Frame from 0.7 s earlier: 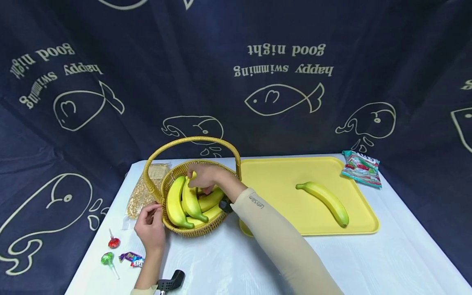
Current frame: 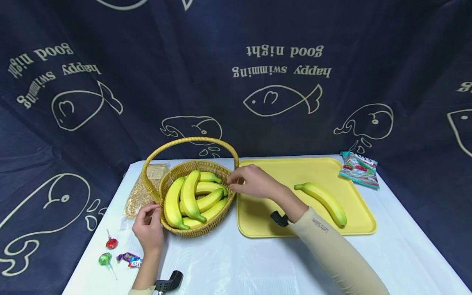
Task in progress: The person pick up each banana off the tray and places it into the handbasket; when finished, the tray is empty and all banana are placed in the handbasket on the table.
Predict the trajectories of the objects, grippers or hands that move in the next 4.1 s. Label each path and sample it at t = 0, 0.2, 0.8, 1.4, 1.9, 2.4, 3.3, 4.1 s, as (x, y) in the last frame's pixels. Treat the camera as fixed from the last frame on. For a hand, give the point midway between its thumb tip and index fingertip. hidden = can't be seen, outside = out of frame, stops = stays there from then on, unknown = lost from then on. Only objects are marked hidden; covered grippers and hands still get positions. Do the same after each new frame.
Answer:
yellow banana: (325, 199) (325, 199) (326, 201) (300, 185) (300, 191) (275, 191) (211, 187) (200, 199)
right hand: (229, 187) (255, 185) (319, 188) (296, 196) (302, 186) (275, 191) (205, 176) (194, 183)

